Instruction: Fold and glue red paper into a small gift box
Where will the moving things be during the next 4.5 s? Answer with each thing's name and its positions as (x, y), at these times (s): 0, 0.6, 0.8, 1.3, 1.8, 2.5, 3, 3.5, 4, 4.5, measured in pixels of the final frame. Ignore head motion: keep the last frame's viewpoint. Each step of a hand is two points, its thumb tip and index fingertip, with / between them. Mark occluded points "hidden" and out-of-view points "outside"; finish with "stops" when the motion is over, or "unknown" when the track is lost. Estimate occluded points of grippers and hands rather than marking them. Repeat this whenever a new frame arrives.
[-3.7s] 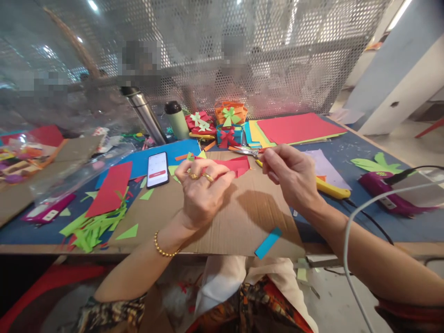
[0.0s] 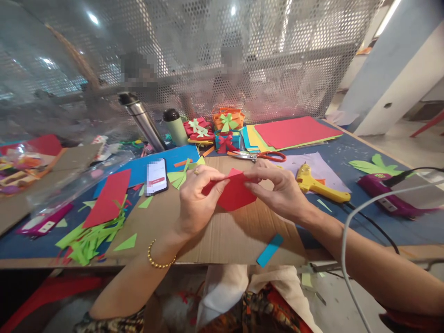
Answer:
left hand: (226, 178)/(224, 182) (231, 179)/(230, 179) (229, 179)/(228, 183) (228, 180)/(227, 184) (231, 181)/(231, 182) (234, 182)/(233, 186) (235, 183)/(236, 184) (233, 183)/(236, 182) (233, 185)/(232, 185) (229, 186)/(233, 187)
right hand: (245, 180)/(236, 180) (246, 181)/(244, 183) (247, 179)/(245, 180) (245, 180)/(243, 180) (245, 180)/(241, 174) (247, 184)/(232, 179) (247, 187)/(235, 182) stops

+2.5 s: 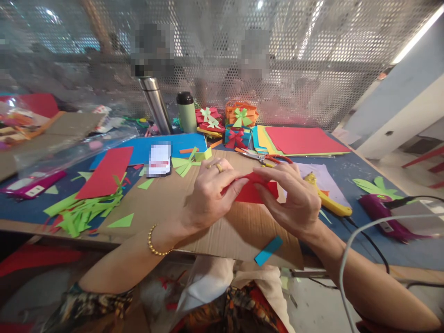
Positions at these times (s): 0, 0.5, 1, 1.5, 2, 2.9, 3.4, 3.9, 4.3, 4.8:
folded red paper box: (251, 190) (251, 191) (251, 191) (249, 189) (250, 182) (248, 182) (246, 182) (246, 182) (247, 184) (247, 186)
right hand: (260, 182)/(248, 173) (260, 185)/(250, 177) (259, 187)/(254, 170) (258, 185)/(250, 177) (260, 186)/(253, 182) (258, 185)/(246, 173) (258, 184)/(246, 177) (258, 184)/(246, 182) stops

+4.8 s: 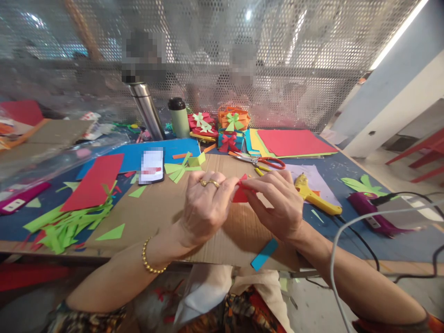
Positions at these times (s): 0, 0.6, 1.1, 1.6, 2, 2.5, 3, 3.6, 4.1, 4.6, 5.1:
folded red paper box: (241, 191) (240, 183) (245, 184) (242, 183) (244, 183) (244, 186) (245, 188) (243, 189) (241, 192) (240, 197) (239, 203)
left hand: (237, 184)/(238, 181) (237, 193)/(244, 186) (243, 195)/(243, 192) (240, 197)/(242, 197) (240, 193)/(243, 195) (240, 190)/(242, 189) (239, 190)/(243, 188) (238, 189)/(245, 185) (235, 183)/(240, 181) (238, 186)/(242, 184) (237, 185)/(242, 187)
right hand: (245, 188)/(241, 186) (254, 174)/(255, 195) (248, 180)/(260, 197) (244, 190)/(250, 196) (257, 170)/(273, 196) (248, 190)/(248, 193) (247, 195)/(256, 200) (244, 186)/(248, 187) (244, 188)/(246, 185) (247, 187)/(244, 191) (244, 189)/(243, 191)

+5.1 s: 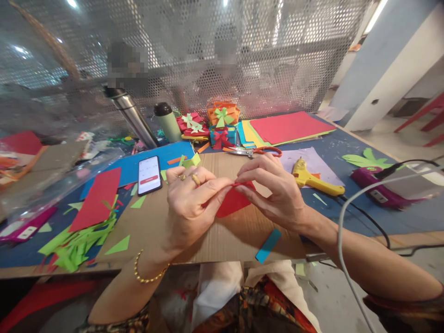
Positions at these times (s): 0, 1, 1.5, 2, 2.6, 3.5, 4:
folded red paper box: (233, 200) (236, 210) (234, 197) (226, 197) (218, 186) (210, 174) (215, 177)
yellow hot glue gun: (311, 179) (311, 179) (311, 179) (311, 179) (309, 177) (297, 163) (285, 161)
left hand: (229, 182)/(234, 183) (232, 183)/(235, 192) (227, 184)/(235, 181) (225, 177)/(227, 179) (215, 164)/(209, 163) (203, 157)/(202, 155) (208, 163)/(212, 165)
right hand: (237, 185)/(236, 187) (238, 185)/(241, 196) (239, 182)/(233, 181) (249, 169)/(245, 169) (316, 181)/(319, 181) (296, 176)/(290, 169) (277, 176)/(264, 174)

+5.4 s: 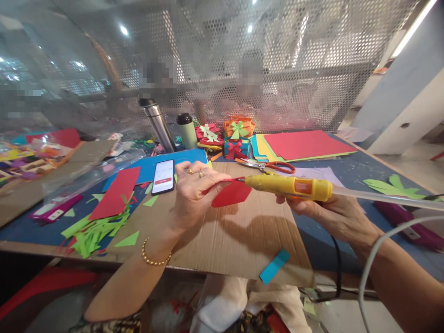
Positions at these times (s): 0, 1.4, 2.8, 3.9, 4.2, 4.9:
folded red paper box: (231, 192) (230, 192) (218, 183) (231, 191) (232, 197) (231, 208)
yellow hot glue gun: (293, 187) (298, 189) hidden (342, 208) stops
left hand: (227, 176)/(232, 181) (228, 180)/(231, 181) (216, 166)/(217, 164) (228, 175)/(234, 173) (230, 177)/(236, 176) (231, 184)/(230, 190)
right hand: (288, 204)/(278, 206) (294, 205)/(289, 212) unknown

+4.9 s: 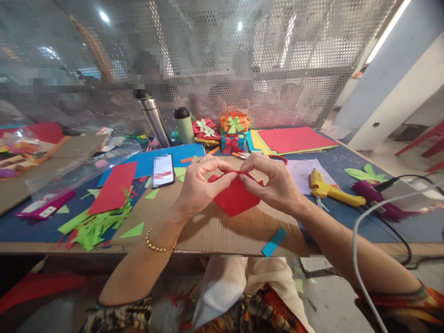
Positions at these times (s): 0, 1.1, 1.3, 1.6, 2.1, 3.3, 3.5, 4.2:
folded red paper box: (235, 193) (226, 162) (232, 147) (232, 177) (238, 188) (239, 187) (239, 188) (240, 197)
left hand: (235, 171)/(233, 177) (238, 174)/(240, 169) (239, 179)/(246, 174) (197, 143)/(201, 145) (240, 178)/(238, 175) (242, 176)/(235, 176) (239, 176)/(234, 176) (242, 190)/(237, 185)
right hand: (241, 175)/(243, 181) (235, 175)/(227, 185) (243, 164)/(244, 181) (246, 180)/(247, 186) (245, 182)/(247, 185) (245, 174)/(246, 181) (243, 175)/(250, 184) (306, 181)/(299, 180)

